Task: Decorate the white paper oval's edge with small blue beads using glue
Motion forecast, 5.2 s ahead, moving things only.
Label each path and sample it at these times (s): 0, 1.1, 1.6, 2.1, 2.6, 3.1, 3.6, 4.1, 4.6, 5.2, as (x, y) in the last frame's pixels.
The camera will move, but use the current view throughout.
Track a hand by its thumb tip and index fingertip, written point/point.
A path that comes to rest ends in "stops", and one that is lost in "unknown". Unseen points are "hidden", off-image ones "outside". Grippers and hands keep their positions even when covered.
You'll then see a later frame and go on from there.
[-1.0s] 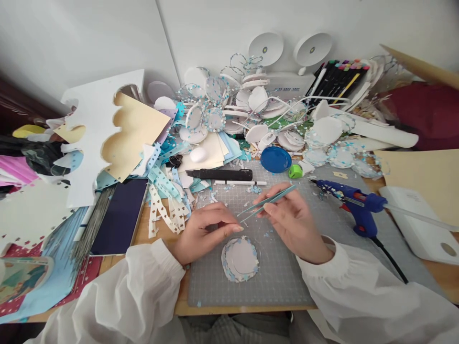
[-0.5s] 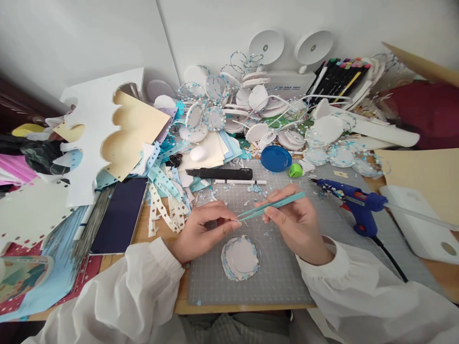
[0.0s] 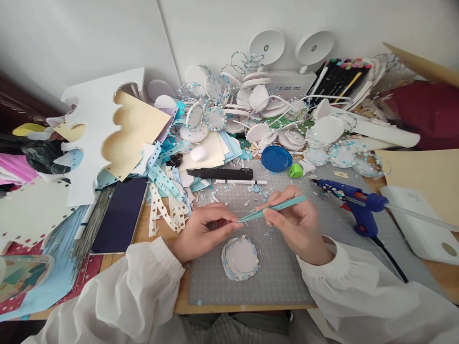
teal tweezers: (273, 208) (234, 254) (210, 240) (207, 240) (208, 242) stops
blue hot glue gun: (355, 201) (355, 201) (355, 201) (367, 197) (376, 195) (289, 185) (281, 197) (280, 198) (279, 199) (290, 194)
tiny blue bead: (239, 221) (231, 206) (226, 204) (230, 208) (233, 211) stops
left hand: (242, 224)/(240, 228) (233, 222)/(222, 242) (228, 217)/(219, 236) (229, 220)/(212, 236) (231, 222)/(211, 236) (231, 225)/(209, 238) (230, 226)/(209, 238) (230, 226)/(209, 238) (230, 227)/(209, 239) (230, 225)/(213, 240)
right hand: (266, 211)/(275, 208) (237, 262)/(226, 273) (281, 250)/(267, 253) unknown

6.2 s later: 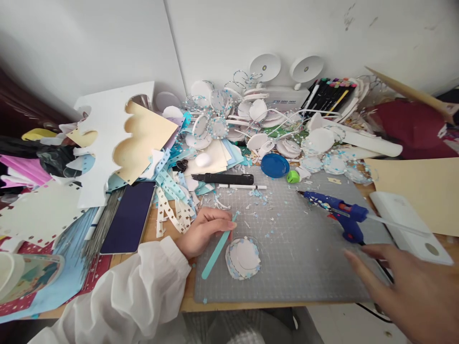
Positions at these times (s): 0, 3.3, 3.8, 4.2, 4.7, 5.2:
teal tweezers: (219, 247) (275, 190) (272, 194) (266, 199) (264, 201) (263, 201)
white paper oval with blue-beaded edge: (244, 258) (244, 258) (245, 256) (249, 243) (249, 241) (246, 244)
tiny blue bead: (237, 213) (255, 208) (253, 212) (247, 223) stops
right hand: (345, 257)/(353, 252) (270, 193)/(268, 194) (268, 197)/(265, 197) (263, 201)/(260, 202) (261, 203)/(259, 204) (259, 204)/(256, 205)

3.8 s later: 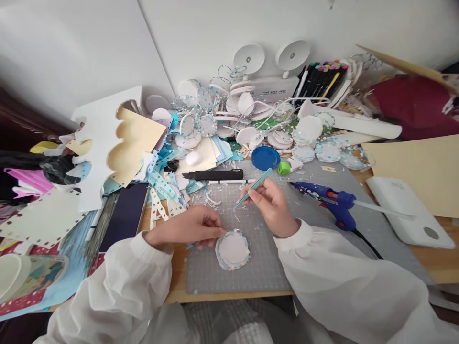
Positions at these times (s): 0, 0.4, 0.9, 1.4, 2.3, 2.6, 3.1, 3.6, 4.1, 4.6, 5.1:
teal tweezers: (254, 188) (249, 193) (246, 195) (245, 196) (245, 199) (245, 199) (243, 198) (263, 175) (259, 149) (257, 149) (262, 160)
white paper oval with blue-beaded edge: (233, 249) (236, 237) (236, 236) (232, 238) (230, 238) (230, 238) (230, 238) (228, 250) stops
tiny blue bead: (236, 206) (230, 217) (228, 218) (228, 219) (228, 222) (228, 221) (228, 221) hidden hidden hidden hidden
left hand: (228, 233)/(217, 241) (226, 226)/(222, 229) (226, 226)/(223, 226) (226, 226)/(223, 227) (226, 225)/(222, 227) (226, 225)/(223, 228) (226, 223)/(223, 228) (229, 227)/(228, 231) (286, 307)/(304, 261) outside/(378, 342) (303, 304)/(308, 241)
right hand: (249, 191)/(249, 191) (244, 195)/(244, 196) (242, 197)/(242, 199) (240, 198)/(240, 200) (239, 202)/(240, 202) (239, 202)/(240, 202) (237, 200)/(240, 203) (259, 175)/(264, 179) (266, 144)/(274, 150) (265, 146)/(274, 160) unknown

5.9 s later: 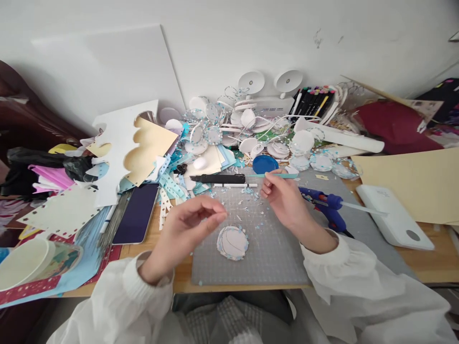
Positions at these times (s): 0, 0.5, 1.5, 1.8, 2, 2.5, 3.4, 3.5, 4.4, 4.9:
teal tweezers: (276, 176) (256, 189) (240, 205) (241, 204) (247, 197) (250, 197) (250, 201) (250, 198) (251, 199) (247, 204)
left hand: (226, 215)/(226, 217) (205, 191)/(203, 208) (193, 184)/(185, 210) (193, 186)/(185, 210) (193, 187)/(188, 208) (221, 205)/(220, 206) (220, 205)/(222, 208) (220, 205)/(222, 208) (215, 201)/(220, 204) (216, 201)/(220, 204)
right hand: (266, 174)/(274, 179) (246, 193)/(251, 192) (231, 207)/(232, 207) (234, 205)/(236, 208) (238, 199)/(243, 201) (243, 198)/(249, 199) (242, 203)/(246, 203) (243, 201)/(247, 202) (243, 201)/(247, 202) (240, 205)/(243, 208)

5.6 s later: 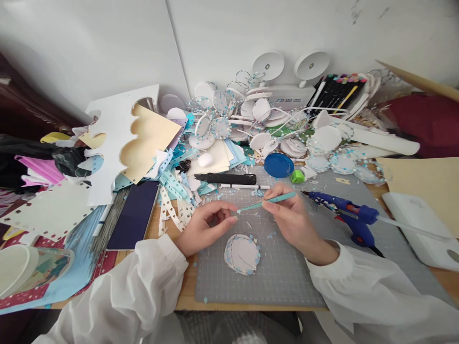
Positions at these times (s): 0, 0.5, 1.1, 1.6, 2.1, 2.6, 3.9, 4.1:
teal tweezers: (268, 202) (266, 203) (264, 205) (263, 206) (262, 206) (262, 206) (266, 184) (250, 193)
left hand: (236, 217)/(238, 212) (236, 216)/(234, 220) (238, 219)/(236, 223) (237, 221)/(237, 225) (239, 221)/(237, 225) (239, 222)/(236, 227) outside/(376, 330) outside
right hand: (263, 202)/(270, 203) (262, 203)/(269, 204) (260, 205)/(266, 206) (260, 206)/(267, 206) (259, 206)/(266, 206) (259, 206)/(266, 206) (272, 187)/(279, 193) (262, 193)/(268, 200)

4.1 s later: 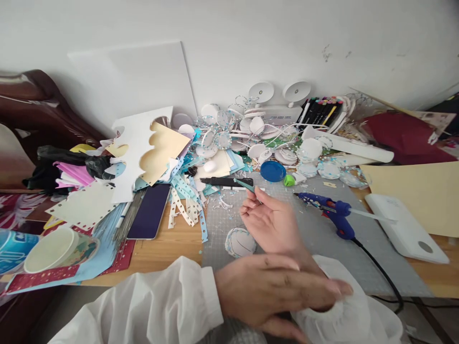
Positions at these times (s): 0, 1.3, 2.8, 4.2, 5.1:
teal tweezers: (245, 186) (245, 246) (220, 227) stops
blue hot glue gun: (330, 207) (330, 207) hidden (277, 196) (274, 197)
tiny blue bead: hidden (232, 223) (232, 202) (237, 204) (238, 205)
left hand: (311, 340)/(337, 295) (250, 244)/(260, 272) (232, 210)/(223, 228) (235, 213)/(222, 231) (235, 214)/(221, 232)
right hand: (254, 186)/(259, 191) (264, 265)/(258, 276) unknown

